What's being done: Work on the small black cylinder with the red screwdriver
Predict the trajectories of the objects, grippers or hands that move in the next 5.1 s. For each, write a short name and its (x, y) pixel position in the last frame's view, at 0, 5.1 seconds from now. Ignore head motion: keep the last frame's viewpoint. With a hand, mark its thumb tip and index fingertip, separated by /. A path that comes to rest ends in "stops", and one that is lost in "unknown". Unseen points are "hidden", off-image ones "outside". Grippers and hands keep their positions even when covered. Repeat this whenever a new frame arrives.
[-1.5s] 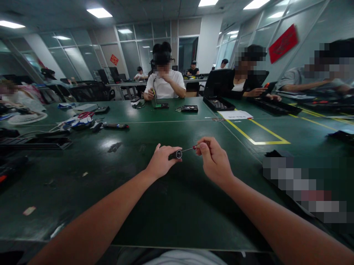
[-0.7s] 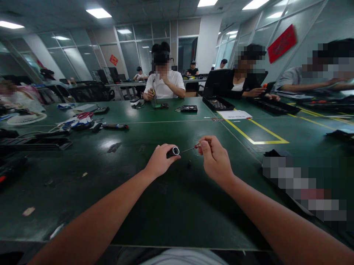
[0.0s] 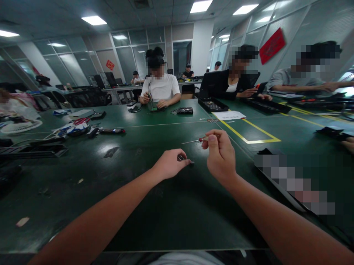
red screwdriver: (199, 140) (187, 151)
left hand: (191, 160)/(187, 160) (67, 161)/(73, 158)
right hand: (212, 135)/(206, 135) (190, 146)/(187, 146)

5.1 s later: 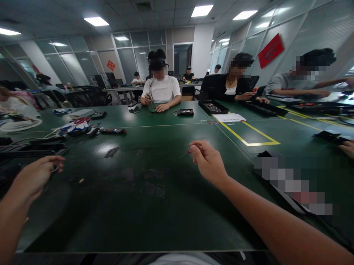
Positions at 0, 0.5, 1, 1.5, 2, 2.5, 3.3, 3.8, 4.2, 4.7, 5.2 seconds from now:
red screwdriver: (189, 152) (188, 154) (187, 155) (185, 152) (184, 159) (185, 157) (185, 159) (185, 157) (188, 153) (188, 151) (186, 154)
small black cylinder with silver rim: (53, 169) (165, 155) (168, 161) stops
left hand: (69, 161)/(75, 158) (165, 160)/(171, 149) (171, 165)/(175, 156) stops
right hand: (192, 147)/(189, 148) (185, 155)/(185, 154) (190, 151)/(189, 150) (189, 151)/(188, 148) (188, 154)/(183, 153) (190, 151)/(186, 150) (187, 153)/(183, 150) (188, 152)/(184, 150) (194, 145)/(190, 149) (195, 143)/(193, 146) (194, 146)/(188, 152)

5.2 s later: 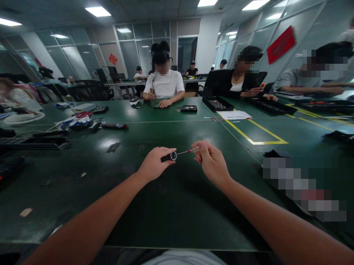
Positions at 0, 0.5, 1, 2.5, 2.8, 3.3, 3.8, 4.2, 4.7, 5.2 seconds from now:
right hand: (198, 142)/(191, 149) (195, 146)/(188, 147) (201, 140)/(197, 146) (192, 148)/(188, 143) (192, 147)/(186, 145) (192, 148)/(189, 145) (201, 140)/(199, 146) (197, 141)/(194, 145) (193, 147)/(189, 148) (193, 147)/(189, 146)

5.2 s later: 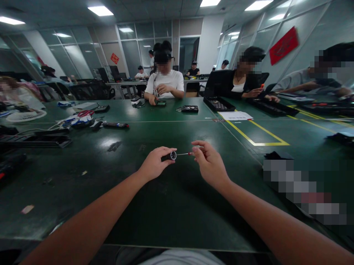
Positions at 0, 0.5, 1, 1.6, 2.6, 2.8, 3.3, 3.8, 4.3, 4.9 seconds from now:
small black cylinder with silver rim: (171, 156) (170, 156) (169, 155) (169, 156) (171, 157) (171, 157) (171, 157) (172, 157) (171, 156) (160, 148)
small dark round insert: (174, 155) (173, 155) (171, 154) (172, 155) (174, 156) (174, 157) (175, 156) (175, 157) (179, 165) (179, 165)
left hand: (173, 161)/(177, 150) (172, 161)/(177, 150) (172, 160)/(175, 149) (172, 160)/(176, 150) (173, 161)/(178, 150) (174, 161)/(179, 151) (173, 161)/(178, 150) (173, 162)/(179, 151) (173, 160)/(177, 149) (167, 148)/(167, 146)
right hand: (194, 148)/(190, 146) (193, 148)/(192, 143) (193, 149)/(190, 145) (195, 147)/(189, 149) (199, 142)/(196, 146) (198, 143)/(196, 148) (198, 145)/(195, 148) (196, 146)/(193, 150) (199, 144)/(196, 148) (200, 144)/(197, 147)

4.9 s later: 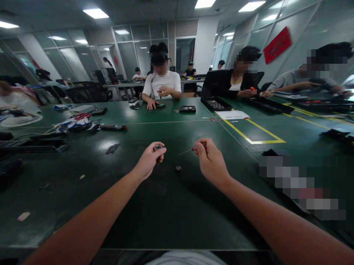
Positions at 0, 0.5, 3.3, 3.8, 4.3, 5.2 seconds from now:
red screwdriver: (192, 149) (192, 149) (190, 151) (190, 151) (190, 152) (191, 157)
small black cylinder with silver rim: (158, 149) (174, 168) hidden hidden hidden hidden
small black cylinder with silver rim: hidden hidden hidden hidden (48, 160) (170, 156)
left hand: (165, 149)/(165, 147) (180, 172)/(180, 164) unknown

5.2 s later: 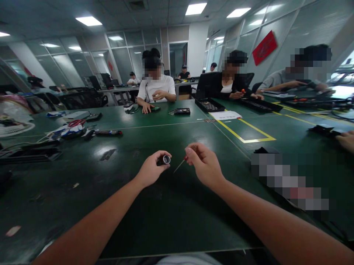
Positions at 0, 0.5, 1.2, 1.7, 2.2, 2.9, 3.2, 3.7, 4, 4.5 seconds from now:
right hand: (186, 149)/(185, 153) (185, 150)/(183, 149) (183, 154)/(177, 154) (185, 152)/(180, 150) (182, 154)/(178, 148) (184, 152)/(179, 154) (182, 154)/(180, 150) (181, 156)/(178, 152) (182, 154)/(178, 150) (182, 155)/(180, 148)

